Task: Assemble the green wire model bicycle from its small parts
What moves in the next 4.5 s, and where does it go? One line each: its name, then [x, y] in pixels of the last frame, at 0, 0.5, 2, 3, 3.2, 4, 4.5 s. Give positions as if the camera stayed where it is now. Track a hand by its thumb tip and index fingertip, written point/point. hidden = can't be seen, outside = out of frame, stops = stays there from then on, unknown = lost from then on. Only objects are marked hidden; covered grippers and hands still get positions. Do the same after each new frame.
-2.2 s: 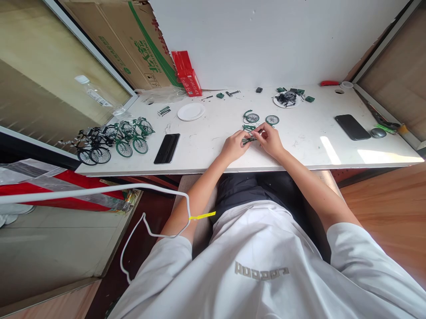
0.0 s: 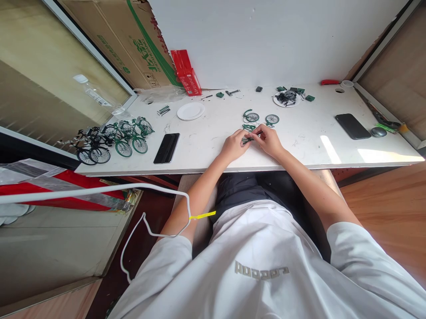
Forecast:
right hand: [249, 134]/[253, 136] [249, 134]/[253, 137] [248, 135]/[253, 137] [255, 132]/[249, 130] [254, 132]/[250, 129] [254, 131]/[250, 126] [252, 133]/[251, 131]

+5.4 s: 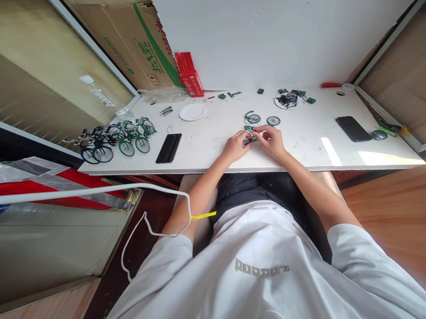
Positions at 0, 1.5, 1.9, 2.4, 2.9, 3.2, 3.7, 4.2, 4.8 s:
right hand: [253, 134]/[253, 132] [255, 132]/[254, 128] [255, 132]/[255, 127] [255, 132]/[255, 128] [255, 131]/[256, 126] [256, 130]/[255, 126] [254, 132]/[254, 129] [253, 135]/[250, 135] [247, 145]/[256, 152]

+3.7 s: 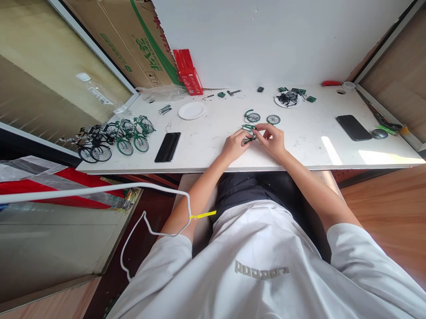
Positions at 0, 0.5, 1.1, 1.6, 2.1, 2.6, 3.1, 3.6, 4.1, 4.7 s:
left hand: [249, 142]/[250, 140] [249, 142]/[250, 140] [248, 140]/[250, 138] [245, 136]/[247, 132] [245, 134]/[247, 132] [245, 137]/[248, 134] [248, 139]/[251, 137] stops
right hand: [254, 131]/[254, 128] [253, 134]/[250, 134] [247, 144]/[256, 151] [245, 151]/[251, 152] [250, 145]/[244, 149] [253, 138]/[248, 138] [253, 134]/[252, 132] [255, 133]/[252, 128] stops

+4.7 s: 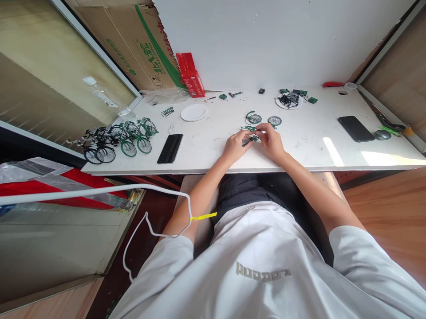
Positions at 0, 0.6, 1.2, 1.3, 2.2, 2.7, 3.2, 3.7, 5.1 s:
left hand: [249, 142]/[252, 135] [249, 143]/[251, 131] [248, 143]/[251, 133] [248, 143]/[251, 133] [248, 143]/[250, 130] [248, 142]/[251, 134] [249, 138]/[249, 135] [248, 140]/[250, 139] [244, 135]/[243, 138]
right hand: [258, 132]/[256, 128] [259, 132]/[252, 130] [255, 134]/[251, 130] [256, 133]/[251, 127] [255, 134]/[252, 131] [258, 131]/[256, 130] [251, 137]/[252, 136] [250, 137]/[252, 139] [258, 132]/[254, 132]

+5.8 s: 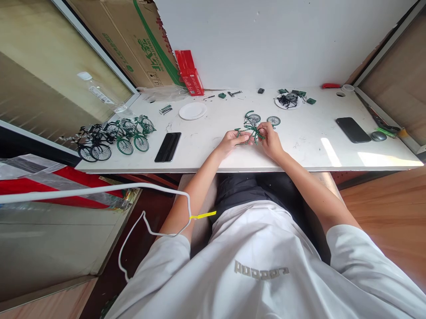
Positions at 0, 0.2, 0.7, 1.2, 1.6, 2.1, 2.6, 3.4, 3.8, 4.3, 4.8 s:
green model bicycle frame: [249, 131] [248, 131] [247, 131] [247, 124] [245, 121] [246, 126] [245, 126] [243, 124] [242, 119] [243, 121] [239, 118]
green spoked model wheel: [274, 121] [274, 121] [274, 121] [274, 121] [274, 121] [274, 121] [275, 121] [285, 109] [267, 118] [262, 124] [265, 123]
small dark screwdriver: hidden hidden hidden hidden [288, 114] [283, 120] [284, 121] [298, 113] hidden hidden hidden
left hand: [250, 138]/[251, 135] [251, 139]/[253, 132] [252, 141]/[250, 133] [255, 135]/[250, 126] [247, 126]/[247, 121] [250, 132]/[250, 126] [250, 132]/[249, 126] [254, 129]/[248, 126] [253, 124]/[248, 123] [254, 126]/[249, 125] [250, 122]/[244, 122]
right hand: [258, 131]/[256, 128] [259, 131]/[255, 129] [259, 130]/[255, 130] [263, 122]/[259, 124] [280, 112]/[279, 115] [275, 121]/[280, 119] [274, 122]/[279, 118] [293, 104]/[287, 108] [274, 113]/[266, 121] [267, 120]/[262, 126] [272, 119]/[266, 125]

